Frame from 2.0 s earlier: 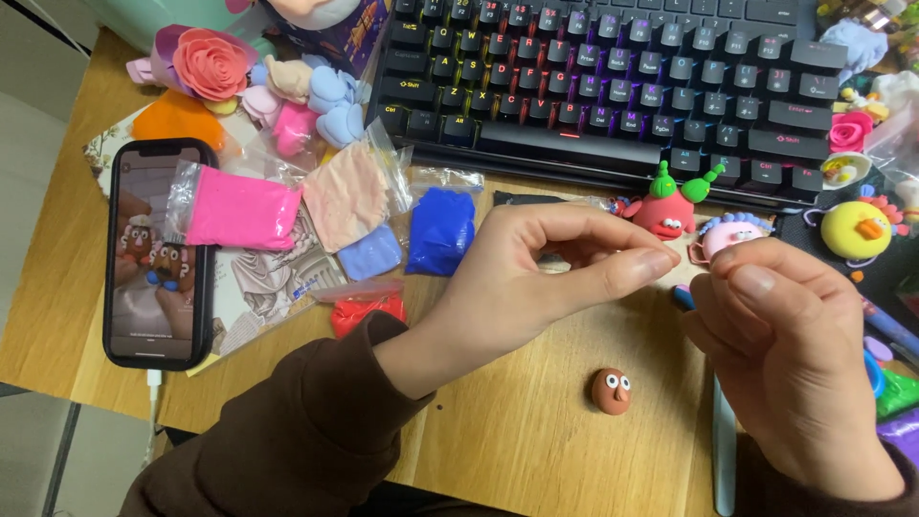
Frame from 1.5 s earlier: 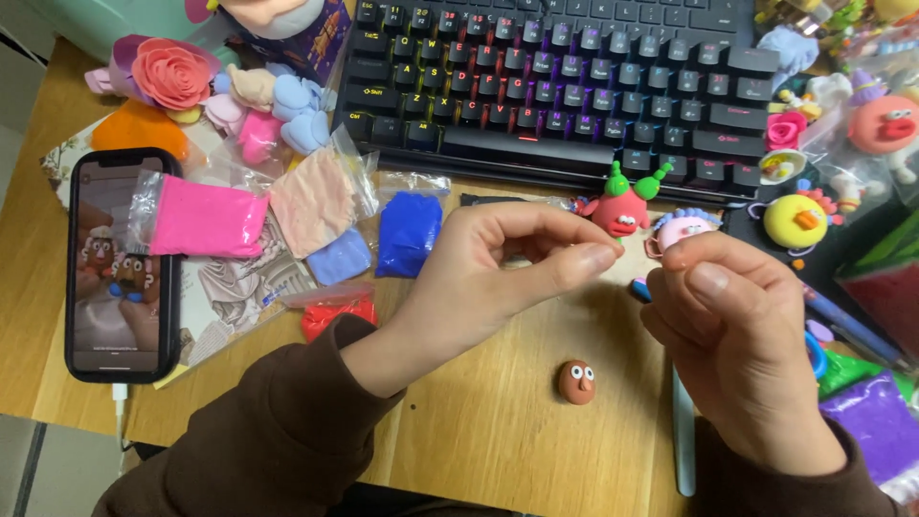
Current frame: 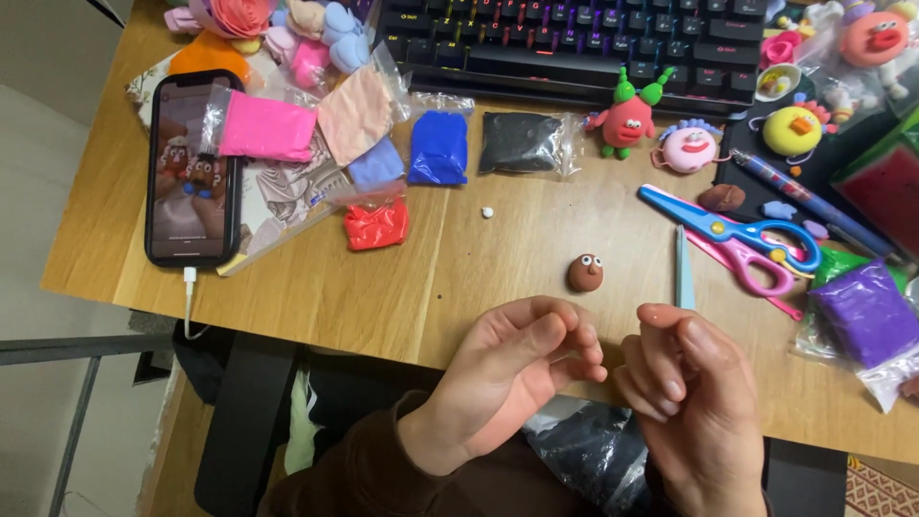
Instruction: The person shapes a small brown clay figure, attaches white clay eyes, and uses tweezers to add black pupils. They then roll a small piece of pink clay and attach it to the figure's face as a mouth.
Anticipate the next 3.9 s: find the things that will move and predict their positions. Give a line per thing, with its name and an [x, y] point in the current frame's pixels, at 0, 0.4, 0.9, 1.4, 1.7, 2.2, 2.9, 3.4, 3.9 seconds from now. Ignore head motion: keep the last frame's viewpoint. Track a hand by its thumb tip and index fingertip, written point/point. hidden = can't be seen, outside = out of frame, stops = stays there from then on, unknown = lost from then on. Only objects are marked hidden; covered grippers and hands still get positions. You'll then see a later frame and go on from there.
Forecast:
brown clay figure with eyes: [584, 273] [584, 273] [584, 273] [584, 273] [584, 273] [585, 278] [634, 481] [615, 396] [623, 330]
light blue tweezers: [685, 280] [685, 280] [685, 280] [685, 280] [685, 280] [685, 280] [685, 280] [685, 280] [776, 349]
left hand: [555, 326]/[573, 328] [542, 313]/[589, 309] [551, 328]/[583, 302] [596, 318]/[564, 223] [596, 296]/[585, 205] [597, 292]/[587, 211] outside/[668, 340] [622, 443]/[624, 275] [637, 364]/[632, 218]
right hand: [686, 327]/[642, 312] [678, 329]/[635, 312] [643, 349]/[597, 323] [672, 266]/[674, 249] [652, 284]/[657, 269] [672, 331]/[665, 309] [675, 356]/[698, 343] [678, 310]/[714, 282] [773, 331]/[751, 295]

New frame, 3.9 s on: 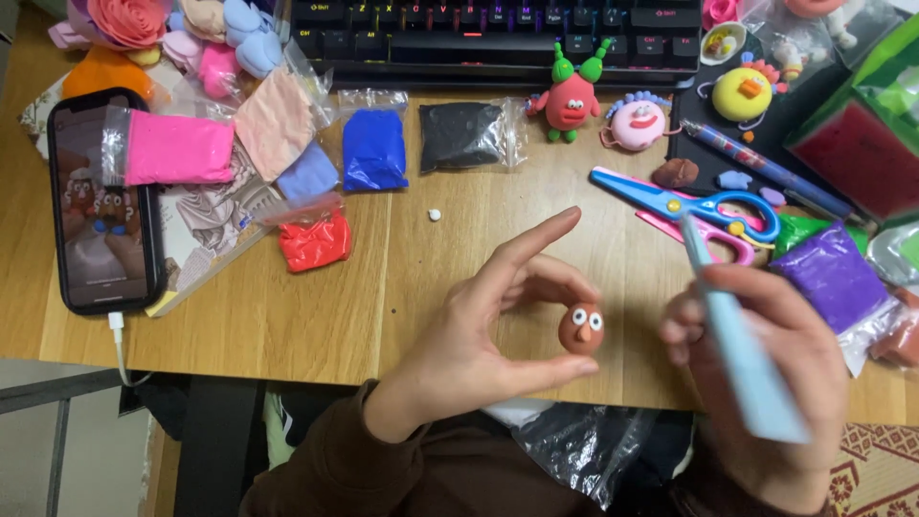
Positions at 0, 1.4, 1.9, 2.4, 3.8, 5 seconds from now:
brown clay figure with eyes: [582, 329] [524, 366] [522, 365] [525, 363] [540, 370] [551, 359]
light blue tweezers: [735, 337] [663, 307] [661, 307] [660, 307] [664, 311] [678, 312]
left hand: [594, 369]/[573, 214] [488, 406]/[585, 227] [487, 404]/[583, 229] [489, 403]/[586, 233] [514, 416]/[593, 234] [531, 415]/[585, 224]
right hand: [734, 313]/[710, 276] [650, 328]/[667, 308] [655, 326]/[662, 305] [651, 324]/[659, 304] [656, 326]/[665, 309] [668, 324]/[675, 304]

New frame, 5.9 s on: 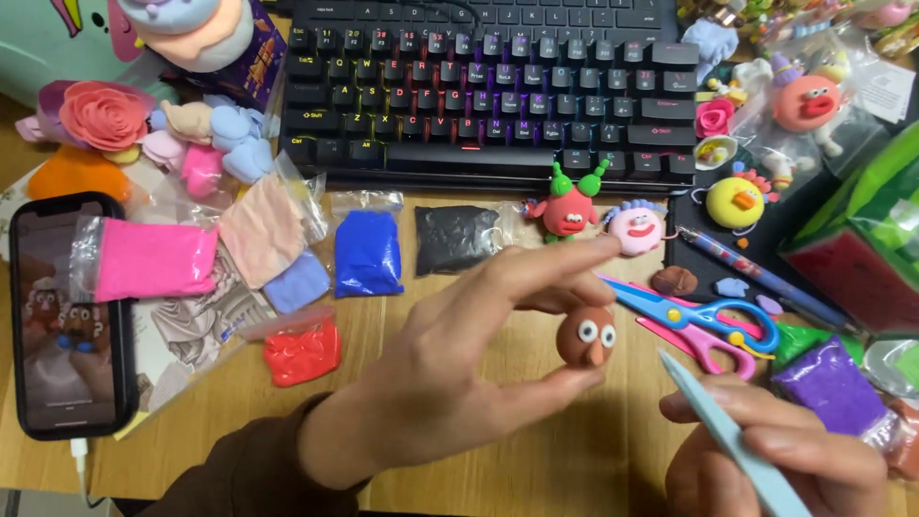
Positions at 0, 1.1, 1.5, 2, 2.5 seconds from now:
light blue tweezers: [732, 438] [673, 428] [672, 426] [670, 425] [700, 434]
left hand: [600, 361]/[604, 247] [583, 348]/[596, 294] stops
right hand: [719, 452]/[762, 441] [661, 459]/[701, 458] [660, 455]/[699, 457] [662, 448]/[701, 457] [693, 464]/[746, 451]

